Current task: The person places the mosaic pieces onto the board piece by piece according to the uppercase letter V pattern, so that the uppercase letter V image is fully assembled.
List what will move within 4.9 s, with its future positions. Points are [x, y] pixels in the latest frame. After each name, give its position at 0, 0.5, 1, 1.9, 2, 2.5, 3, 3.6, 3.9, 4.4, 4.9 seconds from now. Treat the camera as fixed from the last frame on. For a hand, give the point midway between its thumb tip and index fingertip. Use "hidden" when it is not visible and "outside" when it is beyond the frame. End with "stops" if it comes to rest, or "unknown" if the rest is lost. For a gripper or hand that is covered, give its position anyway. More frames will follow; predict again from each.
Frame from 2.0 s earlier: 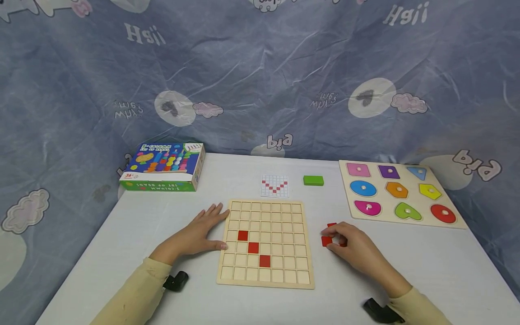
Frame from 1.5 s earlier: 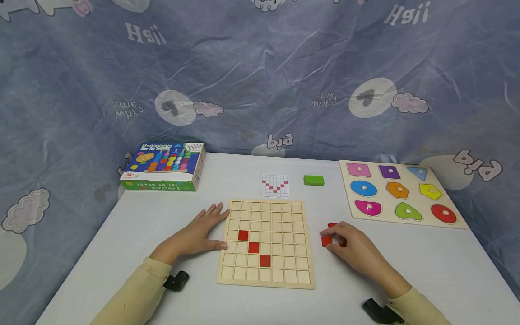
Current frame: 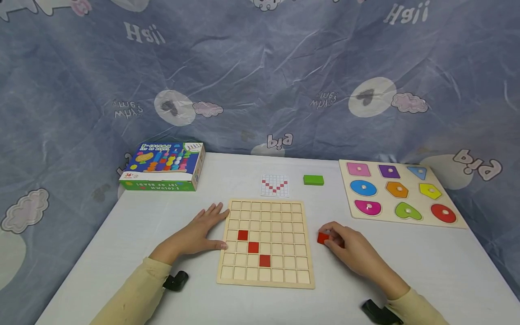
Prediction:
red square mosaic tile: [323, 238] [319, 235] [310, 232] [283, 230] [281, 230] [268, 228] [256, 225] [245, 223] [240, 222] [233, 223] [233, 224]
right hand: [329, 238] [327, 235] [317, 233] [290, 230] [287, 230] [274, 228] [262, 224] [250, 222] [245, 221] [239, 221] [239, 224]

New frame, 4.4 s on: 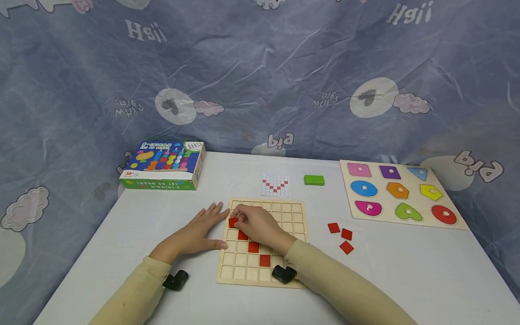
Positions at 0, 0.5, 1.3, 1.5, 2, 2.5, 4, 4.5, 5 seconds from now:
right hand: [239, 221] [239, 224] [238, 224] [238, 224] [240, 221] [245, 223] [288, 236] [305, 236] [323, 231]

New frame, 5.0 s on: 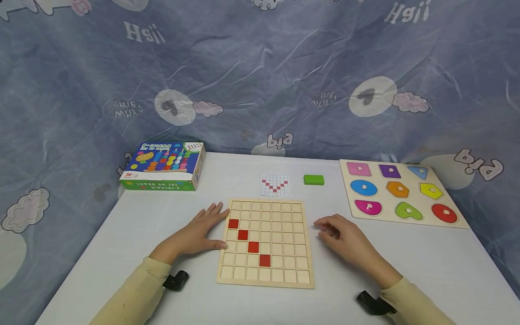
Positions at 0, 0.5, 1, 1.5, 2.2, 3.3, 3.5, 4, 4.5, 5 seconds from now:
red square mosaic tile: [333, 227] [333, 227] [331, 229] [327, 232] [323, 235] [312, 236] [308, 238] [298, 243] [286, 245] [278, 248]
right hand: [323, 231] [335, 228] [336, 229] [330, 233] [326, 237] [318, 237] [315, 239] [304, 244] [292, 248] [285, 249]

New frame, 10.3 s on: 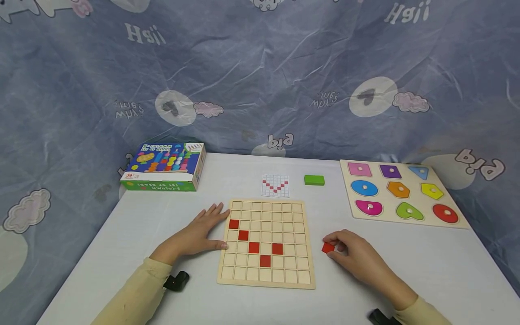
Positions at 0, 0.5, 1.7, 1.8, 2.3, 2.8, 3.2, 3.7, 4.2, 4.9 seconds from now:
red square mosaic tile: [328, 247] [327, 247] [322, 243] [320, 242] [308, 238] [296, 238] [292, 238] stops
right hand: [332, 249] [331, 250] [327, 243] [326, 242] [314, 238] [303, 237] [299, 238] [296, 238] stops

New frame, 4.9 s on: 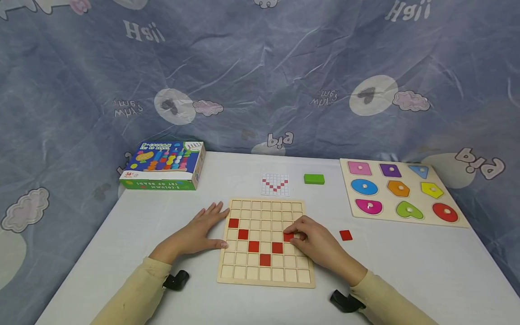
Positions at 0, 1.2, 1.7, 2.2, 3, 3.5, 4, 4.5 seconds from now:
red square mosaic tile: [345, 235] [345, 235] [345, 235] [345, 235] [345, 235] [336, 235] [330, 236] [331, 236]
right hand: [293, 238] [296, 237] [306, 238] [325, 236] [348, 235] [340, 236] [334, 237] [334, 239]

